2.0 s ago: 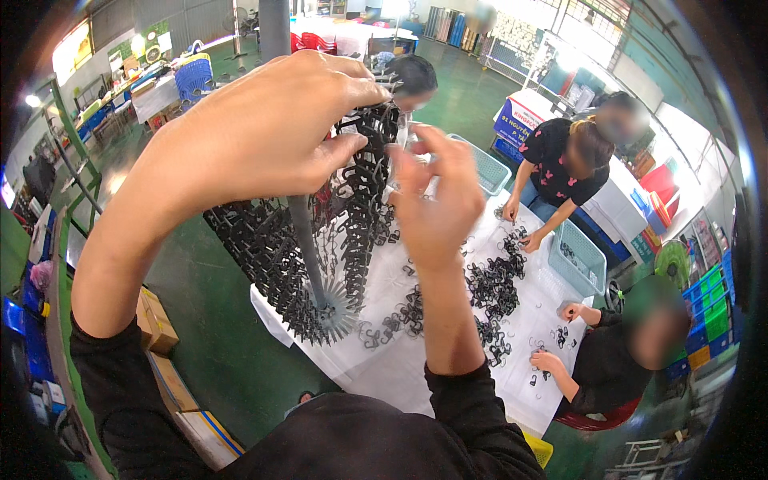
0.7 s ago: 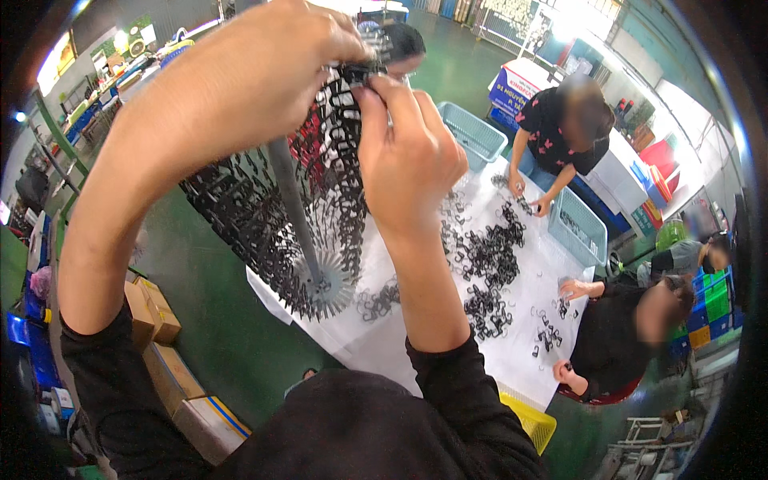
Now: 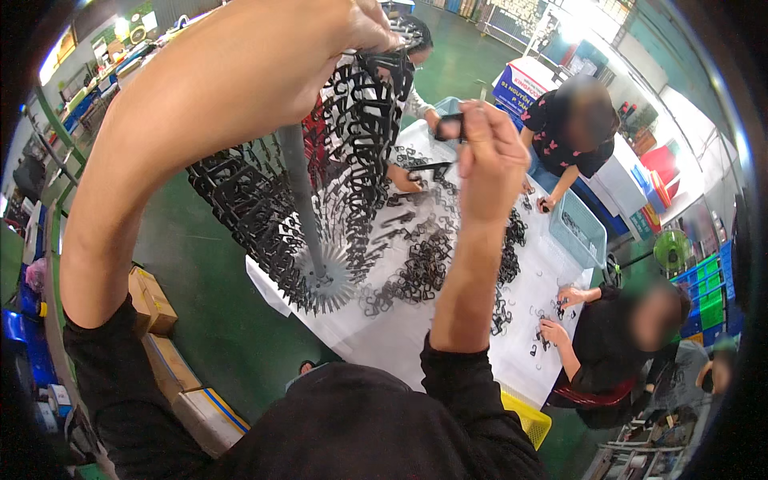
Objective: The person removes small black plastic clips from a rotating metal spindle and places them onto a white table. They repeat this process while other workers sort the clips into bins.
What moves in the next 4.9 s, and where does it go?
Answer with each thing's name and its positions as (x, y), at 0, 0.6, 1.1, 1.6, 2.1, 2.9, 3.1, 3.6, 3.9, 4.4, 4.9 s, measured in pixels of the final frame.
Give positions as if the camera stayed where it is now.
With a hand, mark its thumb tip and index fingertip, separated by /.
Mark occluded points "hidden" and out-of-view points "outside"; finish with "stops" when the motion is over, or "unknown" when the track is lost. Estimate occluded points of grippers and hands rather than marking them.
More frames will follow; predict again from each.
grey metal spindle rack: (300, 186) (291, 186) (290, 181) (293, 176) (298, 186) (304, 188) (301, 190) (302, 175) (310, 175) (329, 188) (329, 179)
string of black clips: hidden hidden hidden hidden hidden hidden hidden hidden (380, 176) (401, 197) (445, 215)
left hand: (334, 48)/(396, 33) (333, 92)/(386, 30) (321, 54)/(385, 36) (317, 85)/(379, 26) (331, 57)/(390, 36) (349, 72)/(394, 46) (337, 66)/(392, 41) (318, 92)/(387, 24) (354, 64)/(407, 36) (365, 65)/(433, 53) (313, 66)/(405, 39)
right hand: (460, 104)/(453, 97) (439, 112)/(458, 93) (438, 99)/(424, 95) (472, 140)/(489, 127) (418, 99)/(407, 94) (393, 85)/(405, 73) (417, 95)/(407, 92) (473, 129)/(491, 113) (392, 80)/(402, 65) (442, 98)/(417, 97) (477, 148)/(472, 141)

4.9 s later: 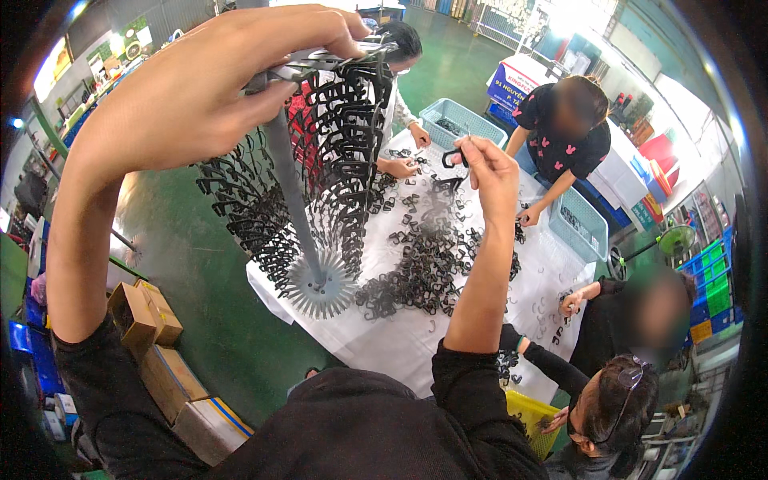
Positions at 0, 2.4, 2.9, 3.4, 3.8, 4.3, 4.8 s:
grey metal spindle rack: (290, 186) hidden hidden hidden (287, 203) (290, 222) (301, 229)
small heap of black clips: (384, 295) (381, 305) (440, 274) (429, 245) hidden hidden hidden
string of black clips: hidden hidden hidden hidden (351, 197) (365, 221) (376, 232)
right hand: (457, 148)/(454, 142) (355, 322)/(351, 308) (435, 294)/(430, 280) (452, 244)/(457, 227) (361, 137)/(381, 109) (369, 127)/(360, 120) (403, 141)/(382, 133)

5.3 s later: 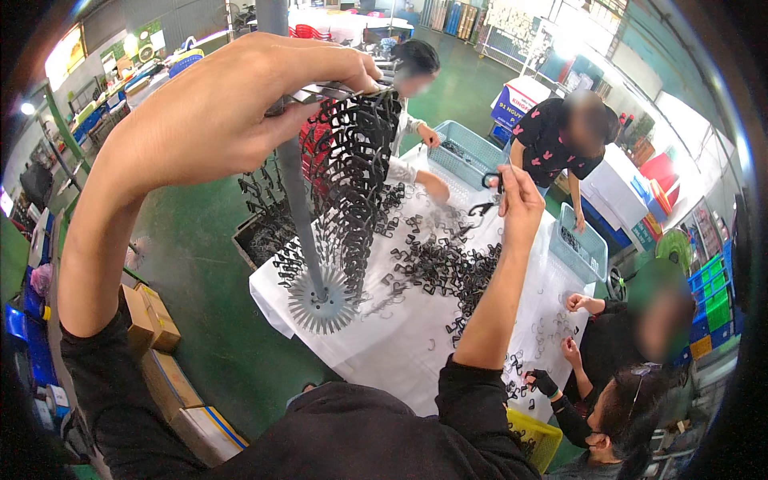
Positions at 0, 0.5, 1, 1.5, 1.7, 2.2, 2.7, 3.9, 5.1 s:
grey metal spindle rack: (298, 204) (305, 196) (296, 204) (295, 205) (294, 206) (288, 209) (273, 205) hidden (300, 222)
string of black clips: hidden hidden hidden hidden (359, 210) (361, 211) (437, 234) hidden hidden
left hand: (294, 99)/(365, 77) (320, 109)/(382, 77) (307, 95)/(373, 74) (311, 114)/(369, 79) (321, 104)/(372, 82) (301, 100)/(360, 78) (270, 108)/(336, 60) unknown
right hand: (502, 172)/(497, 166) (424, 165)/(440, 148) (464, 152)/(458, 146) (442, 173)/(463, 157) (361, 136)/(378, 121) (380, 130)/(377, 128) (468, 168)/(471, 164) (481, 242)/(489, 235) (465, 182)/(472, 173)

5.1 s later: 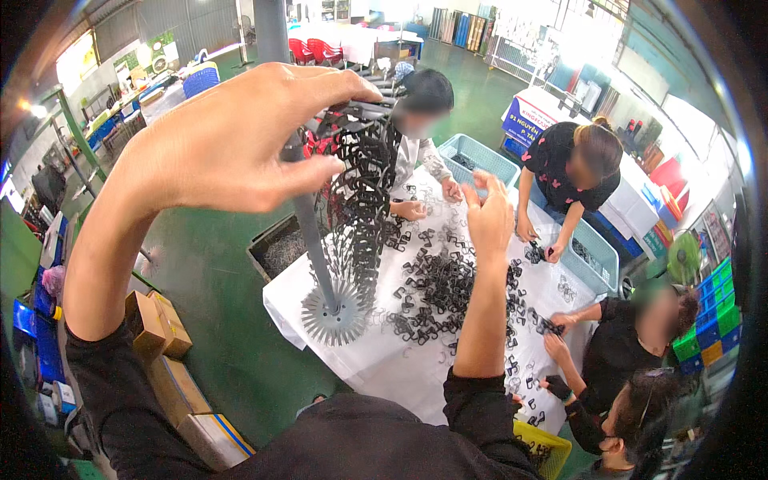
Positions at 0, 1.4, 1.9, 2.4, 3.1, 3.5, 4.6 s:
string of black clips: hidden hidden hidden hidden (371, 220) (427, 233) hidden
left hand: (315, 155)/(370, 97) (300, 130)/(348, 89) (316, 117)/(359, 96) (305, 137)/(350, 91) (308, 114)/(359, 93) (298, 114)/(356, 87) (294, 114)/(346, 83)
right hand: (469, 191)/(475, 182) (479, 236)/(487, 221) (366, 127)/(365, 122) (489, 245)/(498, 234) (376, 129)/(370, 126) (466, 152)/(457, 152) (463, 153)/(459, 152)

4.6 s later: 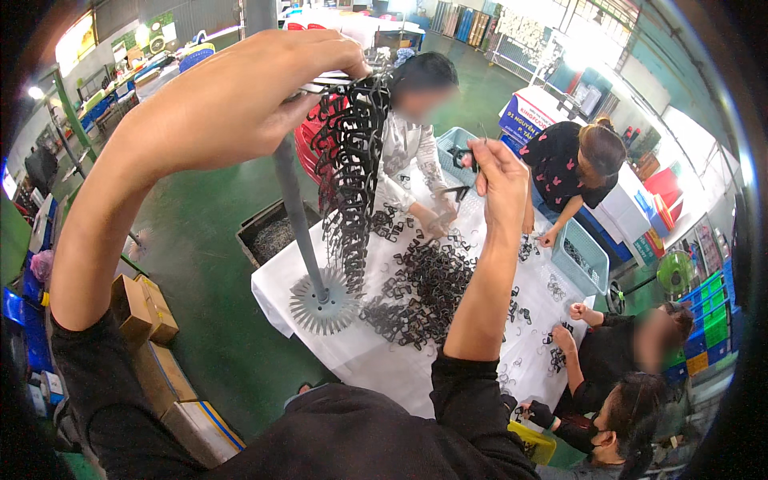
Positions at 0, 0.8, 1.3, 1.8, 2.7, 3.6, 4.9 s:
grey metal spindle rack: (293, 206) (288, 205) (290, 210) (298, 209) (296, 205) (279, 198) hidden
left hand: (300, 94)/(361, 64) (316, 94)/(363, 74) (313, 106)/(367, 67) (328, 92)/(379, 77) (344, 92)/(381, 73) (305, 99)/(361, 58) unknown
right hand: (471, 147)/(466, 146) (406, 123)/(394, 123) (455, 165)/(468, 152) (401, 124)/(392, 119) (370, 114)/(378, 103) (484, 209)/(492, 192) (449, 186)/(462, 166)

